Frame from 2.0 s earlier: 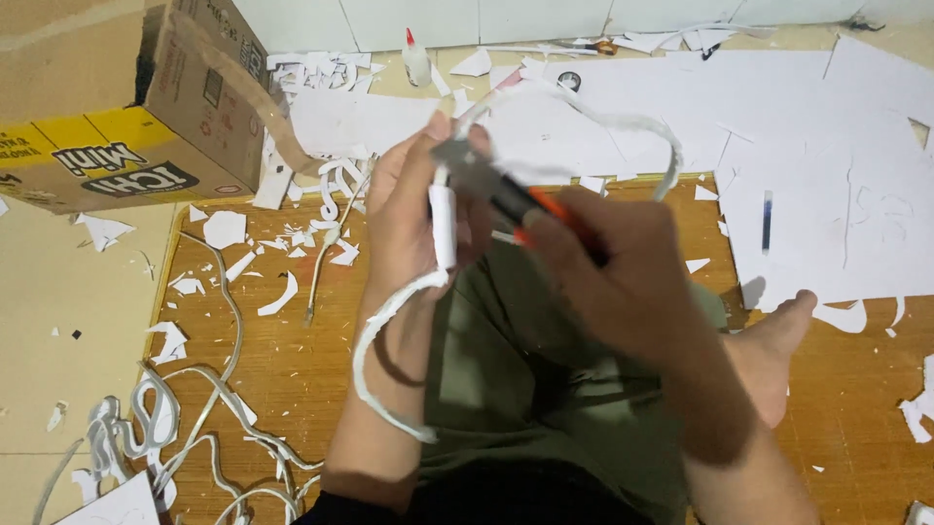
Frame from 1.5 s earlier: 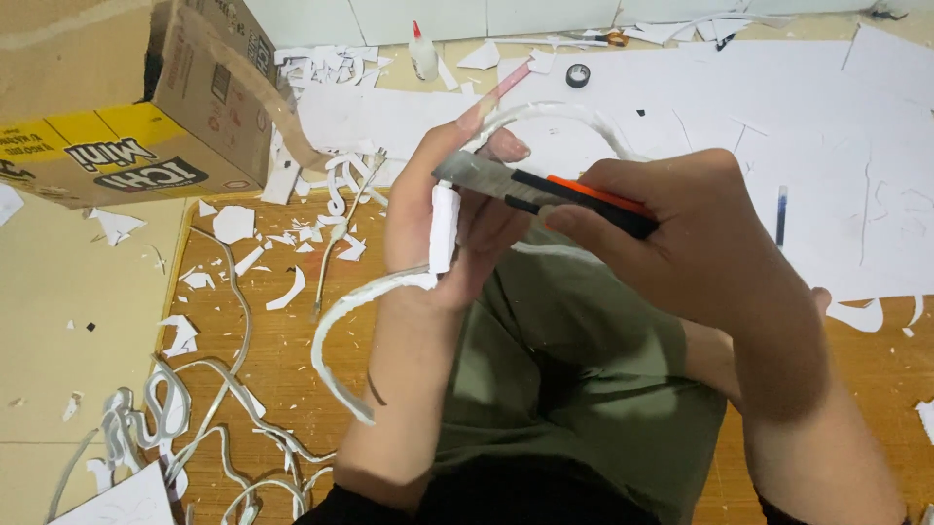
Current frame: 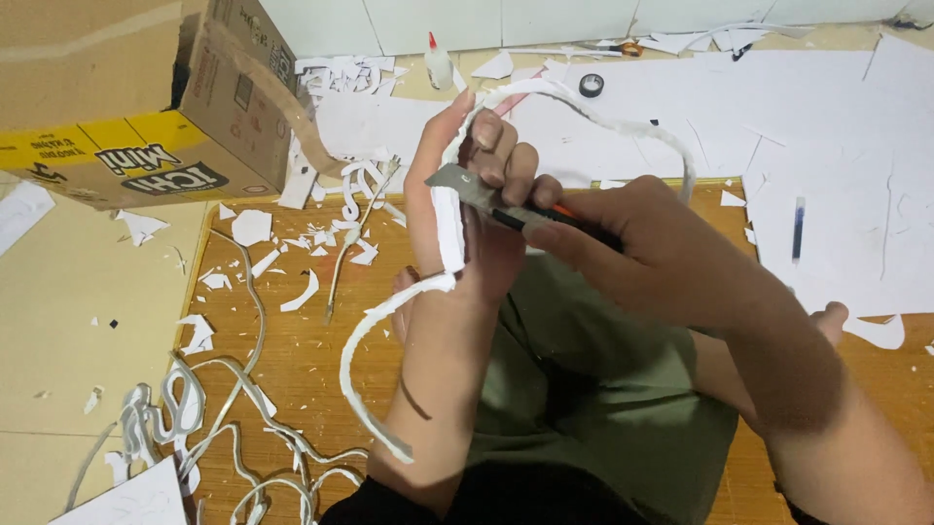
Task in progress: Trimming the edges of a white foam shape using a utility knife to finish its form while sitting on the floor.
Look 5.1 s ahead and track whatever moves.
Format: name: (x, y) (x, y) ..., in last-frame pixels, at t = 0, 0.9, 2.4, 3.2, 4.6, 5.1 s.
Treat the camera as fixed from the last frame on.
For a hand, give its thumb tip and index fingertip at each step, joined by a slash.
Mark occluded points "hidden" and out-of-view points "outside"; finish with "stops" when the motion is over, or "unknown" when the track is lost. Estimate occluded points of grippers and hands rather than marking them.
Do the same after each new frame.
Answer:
orange and black utility knife: (537, 216) (536, 215) (566, 220) (556, 219) (541, 214) (526, 211)
long curved white foam strip: (450, 160) (452, 158) (485, 183) (468, 178) (464, 163) (462, 140)
left hand: (452, 103)/(473, 139) (447, 91)/(468, 125) (511, 132)/(516, 148) (487, 117)/(488, 163) (475, 104)/(471, 145) (441, 115)/(476, 149)
right hand: (547, 237)/(557, 266) (547, 244)/(553, 276) (582, 256)/(570, 250) (567, 241)/(546, 224) (551, 238)/(573, 268) (526, 232)/(550, 281)

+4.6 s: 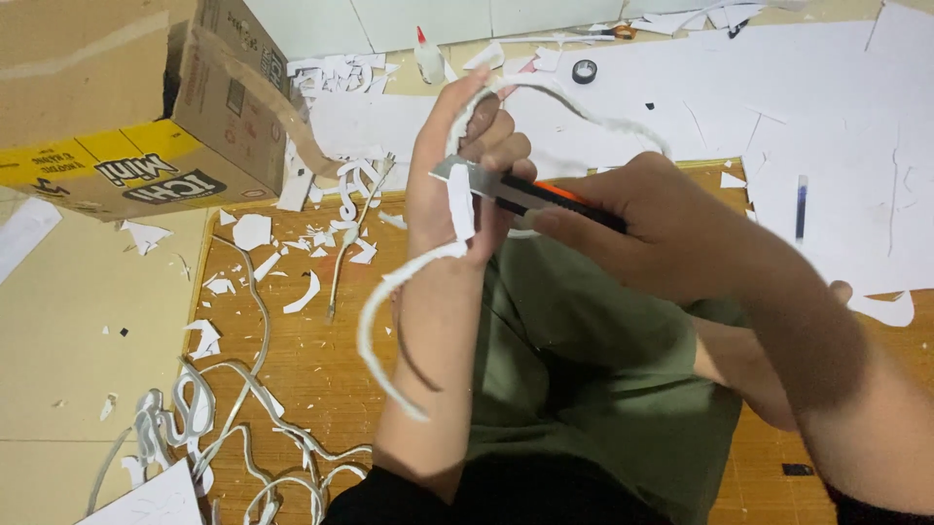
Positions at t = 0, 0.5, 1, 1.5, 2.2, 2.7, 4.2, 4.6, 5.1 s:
orange and black utility knife: (540, 197) (522, 196) (563, 161) outside (616, 23) (631, 34) (642, 20) (641, 32) (640, 13)
long curved white foam strip: (454, 146) (449, 122) (513, 84) outside outside outside (616, 26) (619, 33) (609, 25)
left hand: (461, 80)/(461, 126) (424, 96)/(464, 131) (506, 43)/(532, 76) outside outside outside (615, 0)/(620, 28) (617, 8)/(624, 28) (605, 5)/(615, 28)
right hand: (550, 224)/(576, 252) (522, 219)/(551, 268) (580, 189)/(608, 248) (637, 5)/(634, 60) (609, 32)/(615, 27) (607, 54)/(604, 64) (609, 35)/(612, 36) (610, 50)/(617, 51) (609, 29)/(612, 18)

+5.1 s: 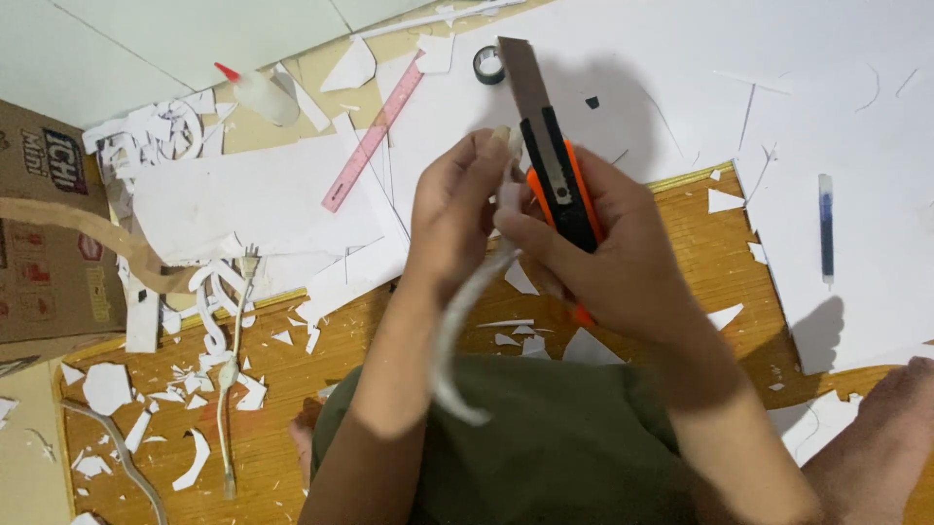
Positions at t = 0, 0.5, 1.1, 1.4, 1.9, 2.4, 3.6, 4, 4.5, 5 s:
orange and black utility knife: (556, 182) (525, 222) (517, 247) (514, 251) (518, 231) (511, 243) (500, 248) (511, 239) (503, 243) (491, 268)
long curved white foam strip: (511, 187) (457, 204) (466, 205) (461, 215) (443, 194) (447, 209) (436, 196) (433, 200) (438, 203) (439, 205)
left hand: (496, 149)/(522, 155) (465, 163)/(500, 154) (465, 155)/(494, 163) (476, 159)/(490, 174) (465, 262)/(477, 150) (485, 216)/(485, 148) (443, 141)/(472, 168) (469, 205)/(470, 131) (455, 147)/(462, 166) (460, 144)/(470, 166)
right hand: (511, 224)/(512, 189) (546, 237)/(526, 260) (538, 253)/(535, 303) (525, 258)/(550, 321) (534, 250)/(535, 300) (516, 266)/(521, 298) (503, 267)/(530, 319) (511, 253)/(541, 308) (503, 262)/(535, 317) (493, 275)/(532, 334)

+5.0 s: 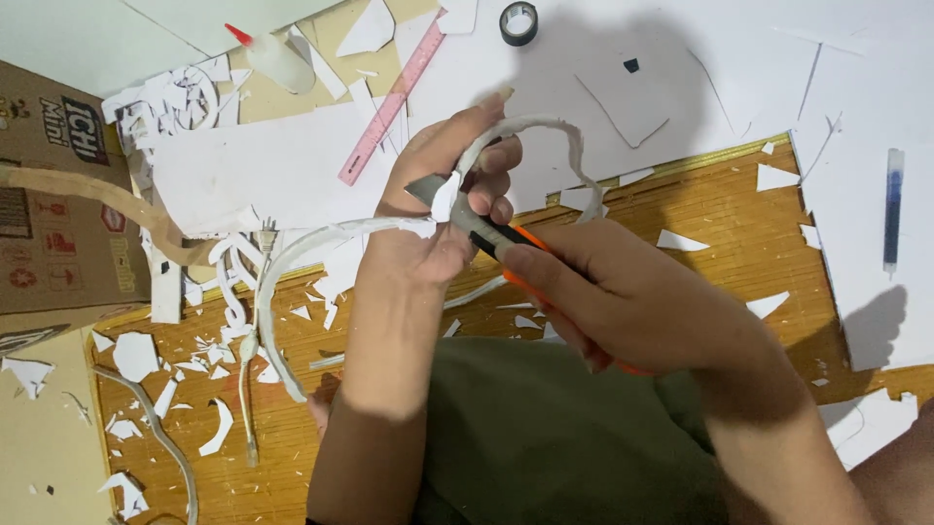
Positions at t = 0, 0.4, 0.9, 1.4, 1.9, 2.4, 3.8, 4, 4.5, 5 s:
orange and black utility knife: (514, 248) (508, 224) (523, 215) (560, 188) (548, 190) (619, 256) (539, 222) (534, 227) (519, 253) (523, 221)
long curved white foam strip: (457, 175) (436, 144) (433, 142) (479, 172) (498, 174) (447, 138) (452, 150) (459, 156) (454, 164) (435, 166)
left hand: (482, 103)/(492, 130) (404, 74)/(439, 95) (406, 83)/(439, 95) (454, 84)/(494, 143) (481, 101)/(505, 149) (399, 89)/(444, 123) (421, 87)/(472, 117) (442, 90)/(469, 136) (414, 83)/(460, 136) (419, 82)/(522, 76)
right hand: (515, 257)/(556, 322) (503, 250)/(521, 304) (510, 215)/(530, 200) (496, 242)/(508, 212) (492, 226)/(508, 227) (534, 227)/(550, 244) (553, 225)/(531, 182) (548, 233)/(526, 189) (484, 271)/(489, 212) (530, 216)/(536, 278)

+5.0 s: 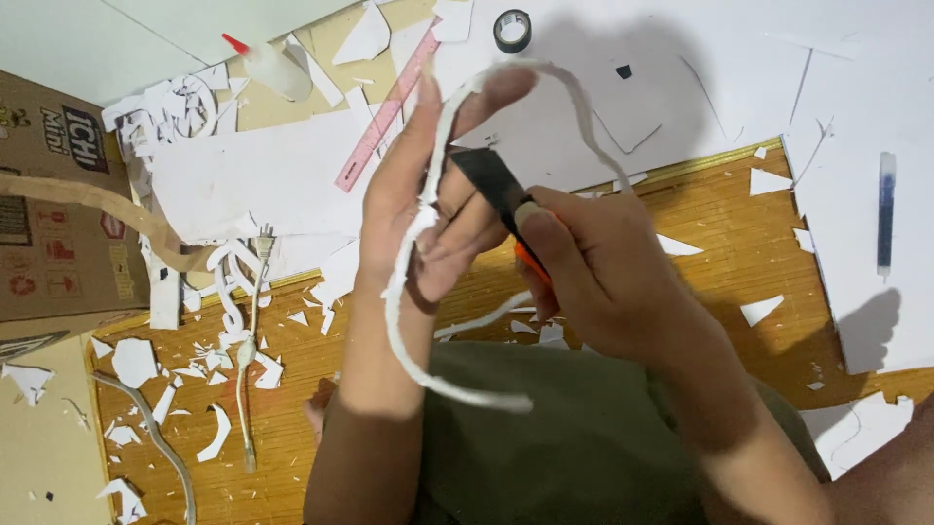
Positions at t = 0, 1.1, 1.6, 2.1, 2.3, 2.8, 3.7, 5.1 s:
orange and black utility knife: (522, 222) (567, 235) (616, 188) (605, 188) (612, 183) (612, 244) (617, 287) (585, 293)
long curved white foam strip: (435, 168) (488, 208) (551, 91) (500, 151) (497, 154) (467, 153) (505, 204) (487, 197)
left hand: (419, 84)/(520, 77) (454, 127)/(500, 171) (607, 239)/(622, 122) (369, 107)/(517, 32) (401, 109)/(544, 47) (457, 148)/(486, 181) (528, 143)/(531, 154) (507, 129)/(538, 130)
right hand: (529, 216)/(536, 278) (499, 280)/(510, 254) (582, 160)/(535, 177) (524, 205)/(556, 130) (562, 175)/(575, 145) (542, 249)/(538, 278) (589, 234)/(610, 315) (542, 226)/(559, 303)

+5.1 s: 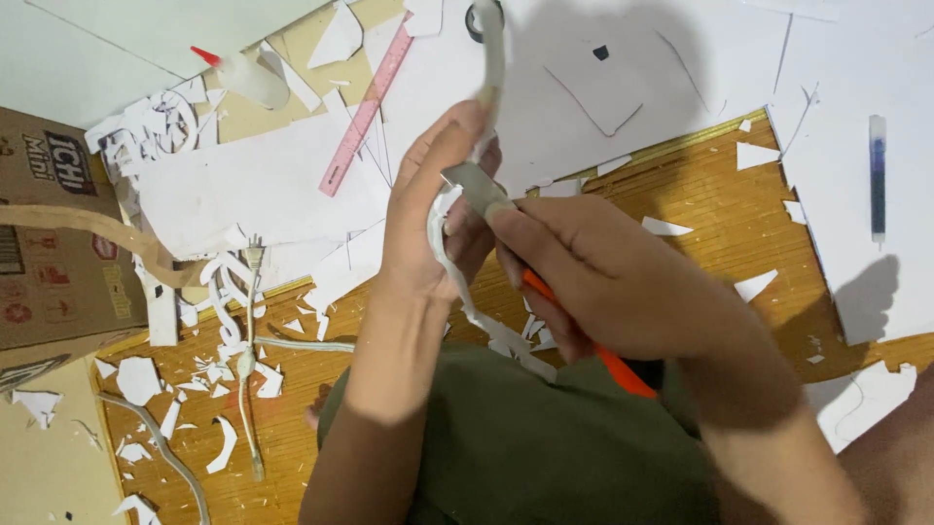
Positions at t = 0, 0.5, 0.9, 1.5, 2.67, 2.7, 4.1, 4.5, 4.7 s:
orange and black utility knife: (552, 284) (526, 257) (528, 249) (530, 262) (531, 293) (531, 293) (546, 277) (545, 273) (577, 252)
long curved white foam strip: (445, 197) (441, 189) (438, 177) (440, 182) (459, 186) (459, 186) (456, 200) (455, 199) (450, 188)
left hand: (457, 127)/(489, 124) (452, 107)/(478, 149) (440, 106)/(468, 139) (438, 105)/(485, 109) (468, 110)/(490, 138) (470, 109)/(490, 144) (469, 125)/(514, 96) (465, 117)/(514, 106) (443, 102)/(470, 152)
right hand: (502, 221)/(527, 297) (497, 212)/(494, 277) (507, 201)/(523, 272) (498, 210)/(464, 269) (484, 233)/(521, 321) (485, 232)/(522, 321) (500, 216)/(523, 306) (502, 212)/(530, 301) (534, 198)/(563, 281)

